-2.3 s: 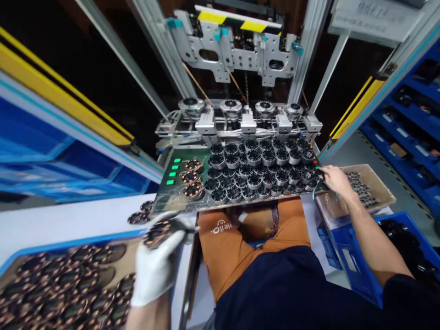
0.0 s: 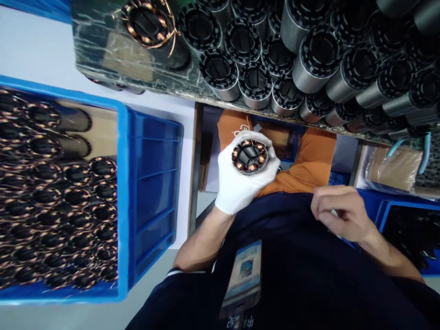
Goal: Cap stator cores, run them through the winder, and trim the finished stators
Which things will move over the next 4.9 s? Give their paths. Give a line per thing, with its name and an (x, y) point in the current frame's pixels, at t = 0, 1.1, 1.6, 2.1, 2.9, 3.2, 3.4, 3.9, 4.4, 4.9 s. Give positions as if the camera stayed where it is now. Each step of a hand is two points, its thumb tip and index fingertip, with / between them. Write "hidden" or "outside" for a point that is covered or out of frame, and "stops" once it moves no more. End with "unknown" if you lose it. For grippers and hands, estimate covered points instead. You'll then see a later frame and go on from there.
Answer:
copper-wound stator: (250, 157) (280, 186) (286, 189) (298, 198) (307, 192) (294, 195) (269, 192) (130, 180) (91, 25) (91, 25)
copper-wound stator: (154, 30) (154, 30) (154, 30) (154, 30) (154, 30) (154, 30) (154, 30) (117, 20) (283, 187) (250, 177)
left hand: (284, 161)/(269, 148) (285, 180)/(289, 172) (303, 199)/(301, 182) (302, 204)/(303, 195) (308, 198)/(311, 185) (299, 200)/(302, 188) (282, 204)/(278, 185) (165, 177)/(134, 155) (195, 102)/(100, 18) (286, 219)/(265, 129)
right hand: (309, 212)/(324, 226) (311, 171)/(294, 167) (315, 193)/(332, 211) (315, 181)/(329, 198) (331, 210)/(349, 202) (317, 214)/(330, 213) (296, 196)/(302, 191) (110, 24)/(137, 47) (283, 199)/(281, 198) (296, 183)/(275, 175)

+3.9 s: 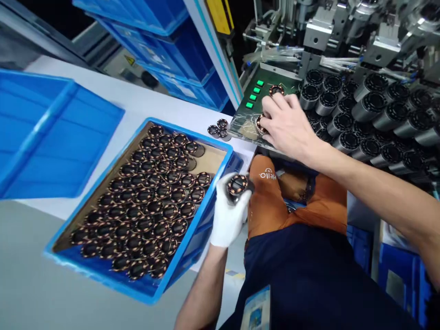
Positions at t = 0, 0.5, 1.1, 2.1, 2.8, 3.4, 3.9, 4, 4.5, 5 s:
copper-wound stator: (238, 187) (247, 123) stops
copper-wound stator: (264, 125) (318, 214) (303, 197) (297, 189) (314, 202) (305, 198) (298, 199) (301, 204) (312, 219) (320, 219)
left hand: (250, 190)/(237, 175) (275, 153)/(258, 124) (331, 223)/(312, 171) (328, 199)/(309, 181) (322, 209)/(323, 185) (329, 212)/(315, 195) (324, 203)/(315, 189) (327, 211)/(318, 184) (327, 224)/(316, 201) (331, 226)/(324, 204)
right hand: (264, 127)/(266, 132) (319, 223)/(316, 222) (333, 205)/(326, 193) (339, 223)/(329, 217) (320, 207)/(331, 220) (321, 217)/(329, 225) (312, 216)/(319, 235) (322, 202)/(320, 218) (320, 197)/(325, 205) (328, 204)/(332, 214)

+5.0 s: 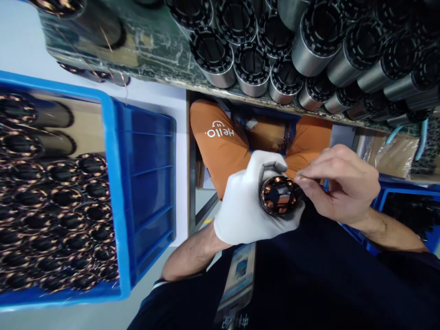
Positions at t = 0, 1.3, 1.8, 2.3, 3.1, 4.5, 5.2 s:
copper-wound stator: (279, 196) (285, 180) (295, 195) (300, 196) (74, 114) (144, 22) (144, 22)
copper-wound stator: outside outside outside outside outside (234, 178) (239, 182)
left hand: (298, 197)/(285, 173) (298, 195)/(283, 195) (302, 201)/(305, 197) (302, 197)/(300, 195) (150, 129)/(87, 93) (275, 210)/(267, 138) (290, 191)/(252, 159)
right hand: (289, 175)/(295, 189) (305, 188)/(325, 205) (320, 191)/(332, 199) (318, 195)/(343, 204) (238, 110)/(234, 98) (291, 181)/(271, 187) (290, 213)/(291, 198)

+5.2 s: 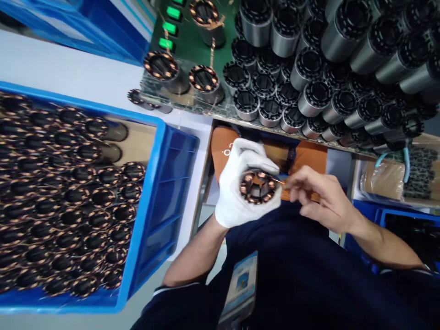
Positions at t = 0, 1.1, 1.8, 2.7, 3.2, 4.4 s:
copper-wound stator: (258, 186) (262, 178) (265, 189) (278, 200) (296, 195) (285, 201)
left hand: (295, 196)/(267, 170) (291, 184)/(277, 175) (285, 192)/(274, 178) (285, 205)/(281, 185) (289, 228)/(276, 207) (295, 211)/(292, 197)
right hand: (295, 209)/(295, 203) (280, 202)/(295, 210) (301, 159)/(304, 167) (286, 195)/(294, 201) (307, 192)/(317, 204) (301, 205)/(318, 214)

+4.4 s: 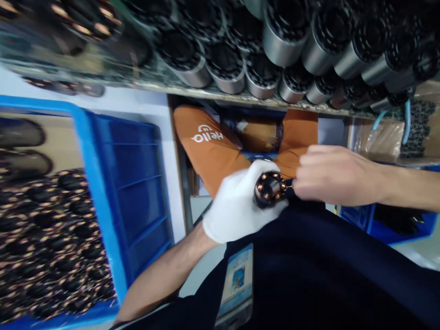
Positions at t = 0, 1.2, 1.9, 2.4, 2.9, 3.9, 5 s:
copper-wound stator: (269, 189) (20, 7) (40, 20) stops
copper-wound stator: hidden (189, 200) (218, 172) (227, 174) (252, 178) (220, 171) (248, 193)
left hand: (285, 197)/(280, 181) (53, 7)/outside (264, 192)/(224, 108) (286, 212)/(263, 165) (284, 192)/(257, 153) (256, 168)/(240, 155) (263, 191)/(259, 179)
right hand: (289, 191)/(311, 197) (185, 230)/(221, 217) (264, 174)/(208, 149) (299, 250)/(297, 243) (269, 191)/(289, 195) (284, 202)/(300, 210) (281, 173)/(268, 176)

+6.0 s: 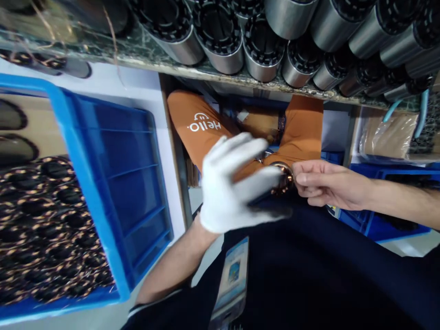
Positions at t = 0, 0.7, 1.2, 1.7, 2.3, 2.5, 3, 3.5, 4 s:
copper-wound stator: (279, 179) (295, 191) (312, 180) (322, 178) (302, 168) (293, 168) (281, 165) (270, 163) (260, 161)
blue-handled wire cutters: (410, 105) (410, 105) (410, 105) (410, 105) (399, 93) (422, 113) (315, 171) (289, 166) (275, 138)
right hand: (291, 178)/(313, 184) (309, 194)/(334, 192) (337, 194)/(342, 188) (347, 206)/(337, 204) (369, 108)/(411, 84) (400, 130)/(423, 111) (304, 194)/(297, 156) (281, 173)/(266, 156) (266, 174)/(263, 154)

